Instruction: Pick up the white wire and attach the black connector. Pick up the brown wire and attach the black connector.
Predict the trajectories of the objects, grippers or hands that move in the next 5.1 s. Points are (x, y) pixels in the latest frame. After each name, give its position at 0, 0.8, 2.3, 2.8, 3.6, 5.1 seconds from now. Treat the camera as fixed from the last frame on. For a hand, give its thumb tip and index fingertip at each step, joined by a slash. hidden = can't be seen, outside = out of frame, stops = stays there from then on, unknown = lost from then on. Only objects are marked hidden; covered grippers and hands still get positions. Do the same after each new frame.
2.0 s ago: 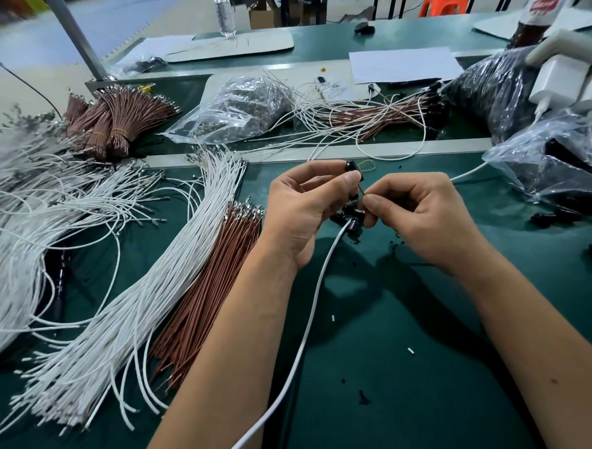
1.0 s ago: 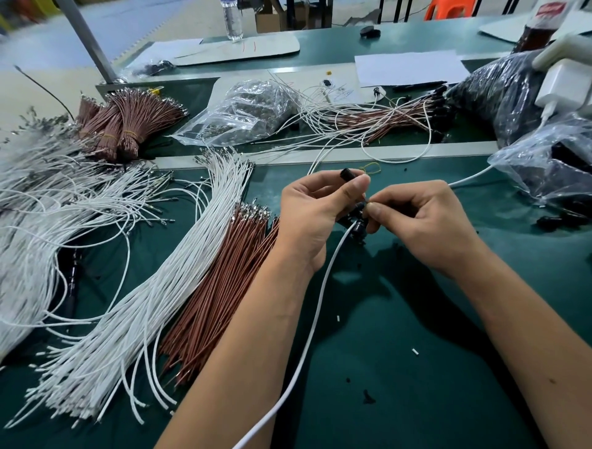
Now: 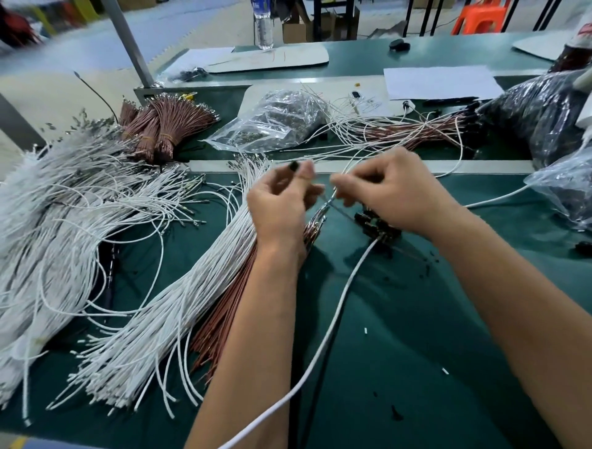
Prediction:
small black connector housing: (294, 167) (270, 172) (380, 213) (380, 214) (380, 215) (382, 194)
brown wire: (356, 223) (325, 261) (369, 305) (372, 301) (376, 306) (386, 307)
white wire: hidden (264, 194) (465, 121) (466, 123) (460, 126) (378, 143)
left hand: (308, 167)/(306, 175) (276, 169)/(270, 167) (390, 229)/(388, 213) (393, 226)/(390, 210) (390, 231)/(389, 212) (389, 208)/(387, 202)
right hand: (333, 179)/(346, 203) (318, 111)/(314, 114) (423, 188)/(431, 185) (414, 191)/(419, 190) (412, 190)/(418, 190) (385, 208)/(391, 217)

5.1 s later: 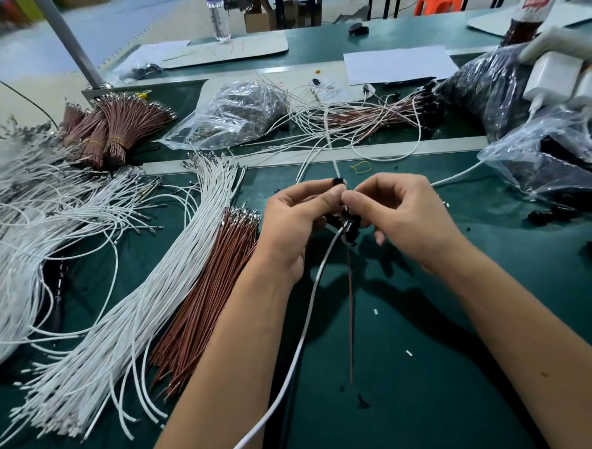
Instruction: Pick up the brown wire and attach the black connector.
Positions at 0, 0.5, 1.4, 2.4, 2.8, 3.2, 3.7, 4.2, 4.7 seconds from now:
small black connector housing: (338, 182) (306, 164) (317, 171) (342, 178) (338, 175) (337, 172) (355, 182) stops
brown wire: (351, 296) (330, 287) (345, 282) (344, 291) (345, 288) (344, 281) stops
white wire: (327, 130) (313, 175) (385, 312) (371, 316) (370, 315) (372, 315) (383, 325) (389, 331) (392, 331)
left hand: (345, 195)/(344, 189) (313, 172)/(318, 171) (326, 179)/(324, 175) (349, 192)/(342, 182) (346, 190)/(341, 180) (345, 191)/(340, 177) (359, 203)/(355, 179) stops
right hand: (341, 196)/(349, 205) (352, 261)/(362, 270) (357, 284)/(369, 292) (346, 214)/(345, 222) (345, 215)/(345, 225) (343, 220)/(342, 227) (353, 197)/(348, 191) (355, 189)/(351, 188) (358, 190)/(354, 191)

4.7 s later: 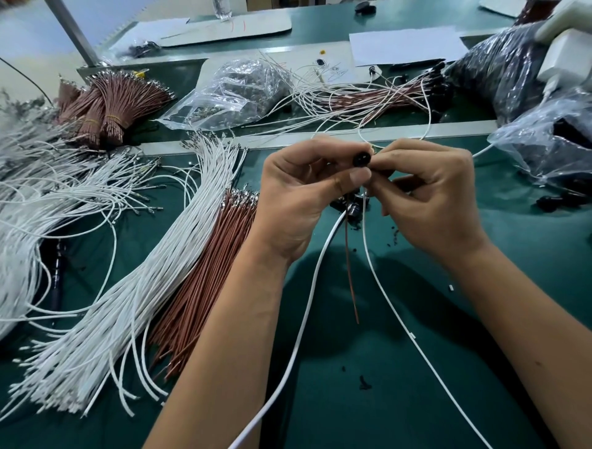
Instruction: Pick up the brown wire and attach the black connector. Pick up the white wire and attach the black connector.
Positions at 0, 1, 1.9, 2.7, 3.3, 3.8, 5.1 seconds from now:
small black connector housing: (361, 160) (351, 160) (362, 161) (364, 163) (350, 156) (347, 163) (222, 157)
brown wire: (348, 259) (383, 272) (370, 263) (368, 265) (384, 267) (383, 271) (285, 226)
white wire: (396, 313) (441, 309) (431, 305) (429, 305) (430, 304) (423, 302) (327, 257)
left hand: (365, 184)/(366, 156) (352, 175)/(350, 165) (373, 182)/(363, 140) (373, 183)/(365, 137) (358, 174)/(350, 160) (356, 177)/(346, 168) (230, 156)/(224, 159)
right hand: (365, 170)/(360, 171) (357, 181)/(358, 194) (370, 167)/(361, 166) (370, 169)/(365, 180) (350, 187)/(352, 200) (347, 196)/(353, 212) (240, 116)/(242, 117)

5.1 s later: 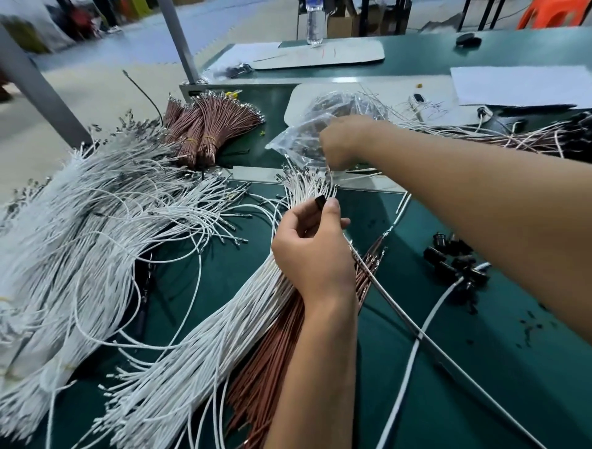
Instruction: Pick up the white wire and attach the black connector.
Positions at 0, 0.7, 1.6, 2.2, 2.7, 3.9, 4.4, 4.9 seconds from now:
small black connector housing: (321, 202) (332, 201) (502, 273) (508, 261) (496, 263) (493, 272) (494, 279) (504, 279)
brown wire: (381, 292) (394, 311) (413, 384) (425, 373) (414, 367) (399, 387) (393, 396) (392, 411)
white wire: (433, 344) (450, 369) (450, 433) (423, 416) (416, 414) (396, 415) (393, 418) (396, 425)
small metal contact clip: hidden hidden (516, 260) (543, 250) (520, 262) (508, 270) (504, 276) (512, 276)
left hand: (329, 203)/(323, 204) (340, 202)/(338, 203) (503, 291)/(493, 272) (507, 283)/(502, 259) (492, 281)/(493, 263) (488, 287)/(490, 274) (490, 296)/(490, 282) (496, 296)/(502, 284)
right hand: (333, 152)/(336, 154) (336, 139)/(337, 154) (521, 260)/(526, 252) (555, 253)/(559, 247) (529, 265)/(532, 263) (513, 279)/(516, 279) (506, 284)/(515, 288) (517, 284)/(523, 289)

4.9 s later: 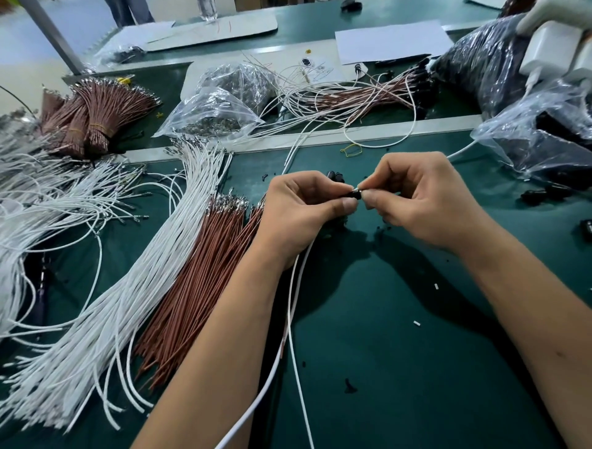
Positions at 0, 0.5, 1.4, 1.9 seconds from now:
white wire: (290, 329) (293, 325) (300, 326) (303, 326)
left hand: (353, 210)/(350, 197) (355, 205)/(348, 193) (354, 200)/(345, 190) (359, 195)/(347, 183)
right hand: (363, 196)/(366, 198) (359, 190)/(361, 191) (357, 177)/(363, 190) (352, 175)/(355, 180)

